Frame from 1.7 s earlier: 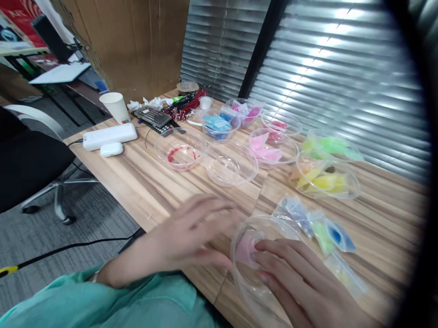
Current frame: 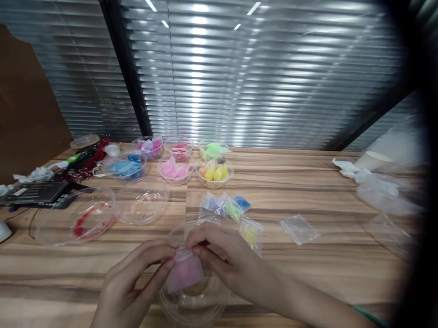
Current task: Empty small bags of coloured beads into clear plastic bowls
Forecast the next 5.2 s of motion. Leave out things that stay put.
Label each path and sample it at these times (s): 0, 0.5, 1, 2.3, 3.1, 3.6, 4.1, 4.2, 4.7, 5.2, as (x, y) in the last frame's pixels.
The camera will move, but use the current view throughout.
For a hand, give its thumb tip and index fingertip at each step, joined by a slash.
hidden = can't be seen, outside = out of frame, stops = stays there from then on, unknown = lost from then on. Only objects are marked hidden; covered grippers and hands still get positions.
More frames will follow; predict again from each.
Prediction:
small zip bag of pink beads: (184, 270) (184, 255) (182, 256) (190, 277) (184, 268) (179, 274) (183, 301) (184, 293) (186, 260) (186, 267)
left hand: (169, 261)/(173, 254) (173, 271)/(180, 257) (178, 273)/(185, 260) (170, 256)/(166, 234) (164, 268)/(163, 256) unknown
right hand: (196, 249)/(187, 253) (196, 263)/(178, 261) (197, 265)/(179, 263) (195, 249)/(190, 248) (192, 261)/(187, 257) (191, 315)/(167, 290) (193, 295)/(189, 296) (189, 279)/(191, 283) (195, 236)/(197, 247) (182, 263)/(198, 265)

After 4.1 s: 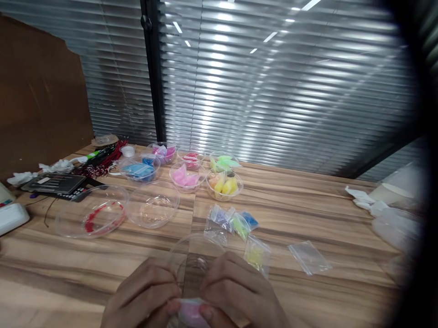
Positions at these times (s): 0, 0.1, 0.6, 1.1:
small zip bag of pink beads: (192, 313) (193, 306) (195, 271) (194, 279)
left hand: (174, 291)/(181, 298) (170, 284)/(177, 296) (191, 288)/(199, 266) (191, 287)/(199, 272)
right hand: (202, 309)/(199, 309) (200, 291)/(200, 296) (207, 247)/(206, 260) (193, 274)/(206, 279)

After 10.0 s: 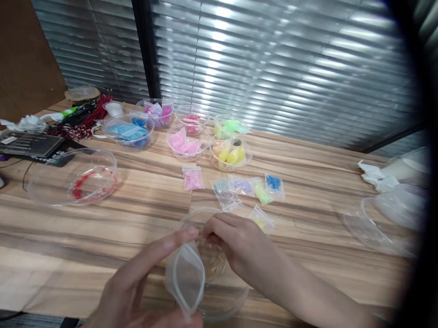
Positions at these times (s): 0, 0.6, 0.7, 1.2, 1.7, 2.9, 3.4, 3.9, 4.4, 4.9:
small clear zip bag: hidden (199, 261) (199, 261) (199, 261) (199, 256) (192, 253) (195, 257) (191, 260) (192, 261) (180, 242)
right hand: (224, 236)/(207, 244) (215, 257)/(211, 272) (213, 263)/(205, 264) (213, 268)/(206, 267) (250, 248)/(216, 242) unknown

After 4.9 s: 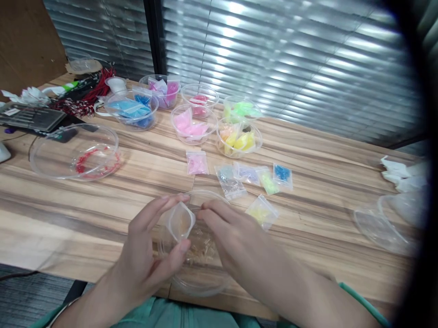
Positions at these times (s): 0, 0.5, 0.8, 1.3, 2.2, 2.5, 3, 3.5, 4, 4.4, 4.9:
small clear zip bag: (179, 223) (186, 218) (188, 221) (186, 227) (190, 243) (190, 245) (188, 244) (180, 244) (176, 246) (182, 241) (184, 242)
left hand: (184, 234)/(184, 199) (183, 231)/(179, 197) (186, 234)/(184, 200) (187, 243)/(182, 201) (206, 253)/(207, 203) (207, 257)/(208, 204) (203, 257)/(199, 203) (197, 254)/(191, 204) (192, 255)/(190, 202) (191, 256)/(189, 203) (193, 263)/(192, 209)

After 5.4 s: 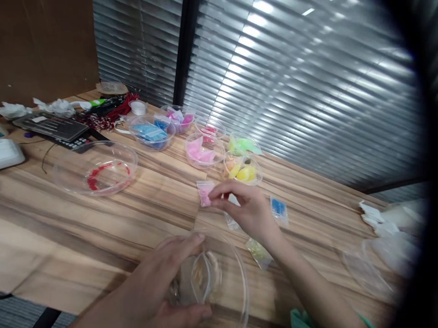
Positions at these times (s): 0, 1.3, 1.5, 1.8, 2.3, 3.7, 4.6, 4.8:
small clear zip bag: (198, 278) (205, 260) (206, 260) (207, 262) (207, 264) (208, 279) (208, 278) (207, 283)
left hand: (200, 304)/(202, 237) (204, 267)/(208, 226) (205, 269)/(208, 228) (205, 270)/(211, 228) (205, 275)/(210, 229) (221, 301)/(225, 239) stops

